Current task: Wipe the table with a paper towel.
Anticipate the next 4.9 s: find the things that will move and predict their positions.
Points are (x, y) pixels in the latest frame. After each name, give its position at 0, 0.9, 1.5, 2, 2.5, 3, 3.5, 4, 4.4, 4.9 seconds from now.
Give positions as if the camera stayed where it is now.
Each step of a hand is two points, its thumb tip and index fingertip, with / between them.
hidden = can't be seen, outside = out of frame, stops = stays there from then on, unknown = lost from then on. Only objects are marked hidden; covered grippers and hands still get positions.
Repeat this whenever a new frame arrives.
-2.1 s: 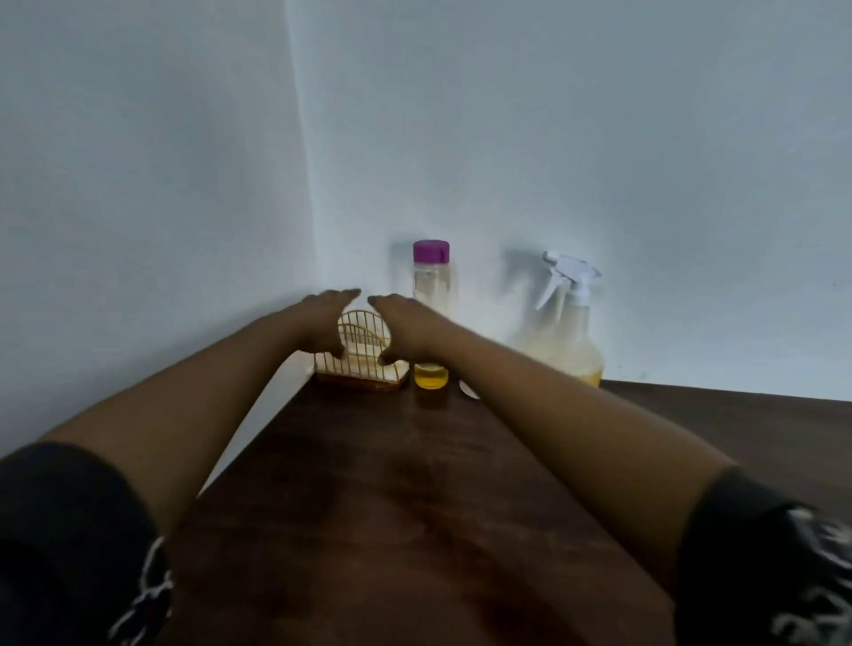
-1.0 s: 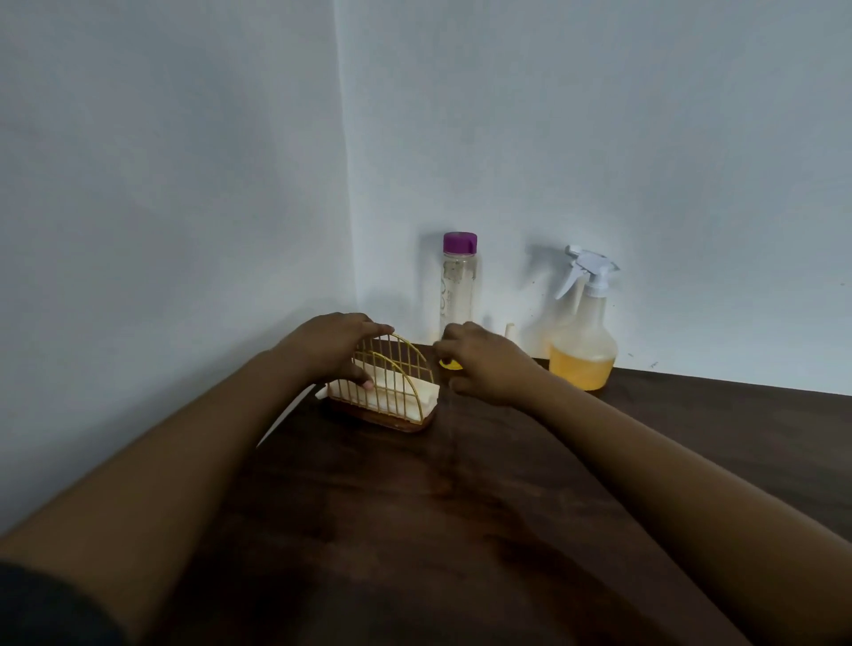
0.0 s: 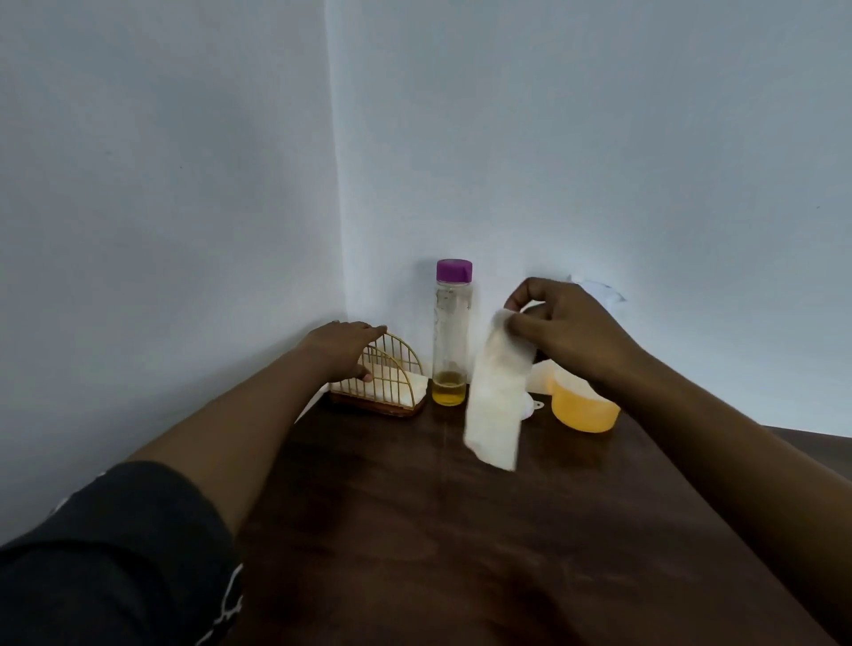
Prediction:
white paper towel: (498, 393) outside hidden hidden hidden outside outside outside outside (692, 565)
left hand: (369, 376)/(385, 323) outside/(745, 613) unknown
right hand: (501, 312)/(503, 317) (711, 445)/(714, 446) outside unknown

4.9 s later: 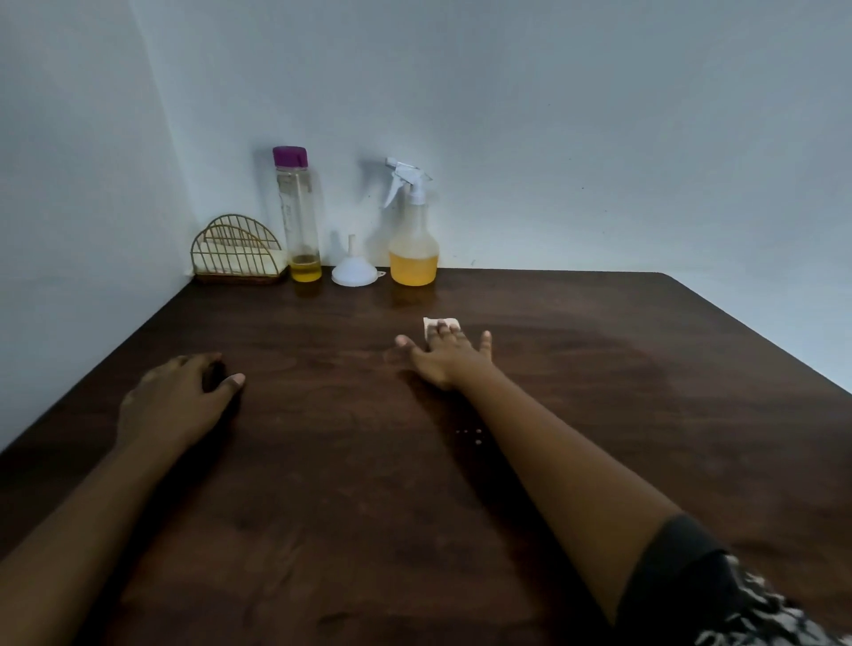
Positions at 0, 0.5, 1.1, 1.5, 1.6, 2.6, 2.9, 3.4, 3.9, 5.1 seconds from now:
white paper towel: (442, 328) (382, 333) (351, 348) (452, 365) (372, 385) (524, 456) (465, 507) (424, 551) (605, 539) (282, 540)
left hand: (240, 374)/(213, 351) (238, 373)/(209, 350) (237, 373)/(212, 350) (236, 375)/(211, 353) (235, 376)/(211, 354) (238, 382)/(216, 361) (240, 385)/(218, 366) (283, 575)/(269, 493) (300, 588)/(274, 504) (192, 447)/(173, 416)
right hand: (399, 339)/(434, 321) (333, 349)/(374, 327) (305, 367)/(351, 338) (396, 380)/(445, 351) (308, 414)/(365, 372) (446, 481)/(508, 424) (393, 571)/(440, 452) (335, 620)/(393, 487) (515, 576)/(553, 476) (190, 622)/(281, 488)

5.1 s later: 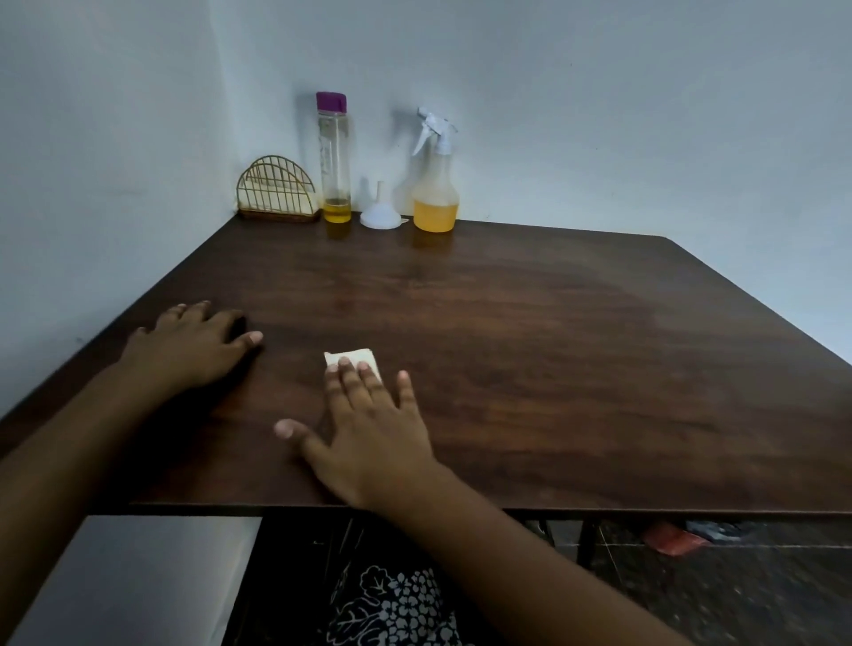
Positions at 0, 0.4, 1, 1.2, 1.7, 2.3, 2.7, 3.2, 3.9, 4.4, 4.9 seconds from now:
white paper towel: (351, 365) (354, 337) (349, 262) (419, 252) (374, 232) (316, 262) (373, 293) (361, 341) (297, 440) (301, 478) (306, 413)
left hand: (259, 333)/(238, 314) (281, 291)/(264, 277) (273, 265)/(261, 249) (273, 265)/(260, 248) (269, 263)/(256, 244) (258, 269)/(252, 252) (232, 301)/(232, 280) (205, 353)/(204, 321) (197, 363)/(197, 330) stops
right hand: (282, 424)/(335, 357) (279, 380)/(340, 333) (298, 272)/(342, 257) (366, 251)/(412, 247) (323, 227)/(364, 224) (266, 274)/(304, 257) (316, 301)/(361, 283) (292, 362)/(346, 325) (246, 392)/(286, 355) (309, 469)/(291, 461) (344, 408)/(286, 410)

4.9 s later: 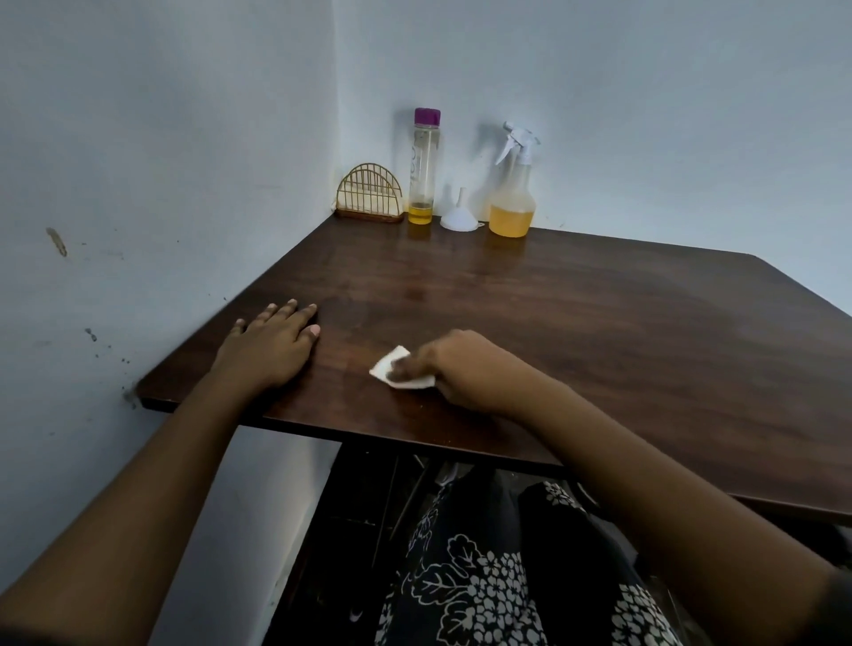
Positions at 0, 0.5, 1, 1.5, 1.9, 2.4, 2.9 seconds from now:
white paper towel: (401, 369) (417, 410) (479, 422) (547, 436) (586, 348) (662, 209) outside
left hand: (313, 322)/(312, 299) (322, 326)/(315, 302) (323, 326)/(316, 302) (323, 327)/(316, 304) (520, 304)/(532, 288) (653, 212)/(649, 219) outside
right hand: (434, 368)/(384, 365) (459, 407)/(407, 420) (515, 408)/(501, 410) (569, 432)/(519, 431) (598, 339)/(574, 340) (678, 200)/(680, 203) outside

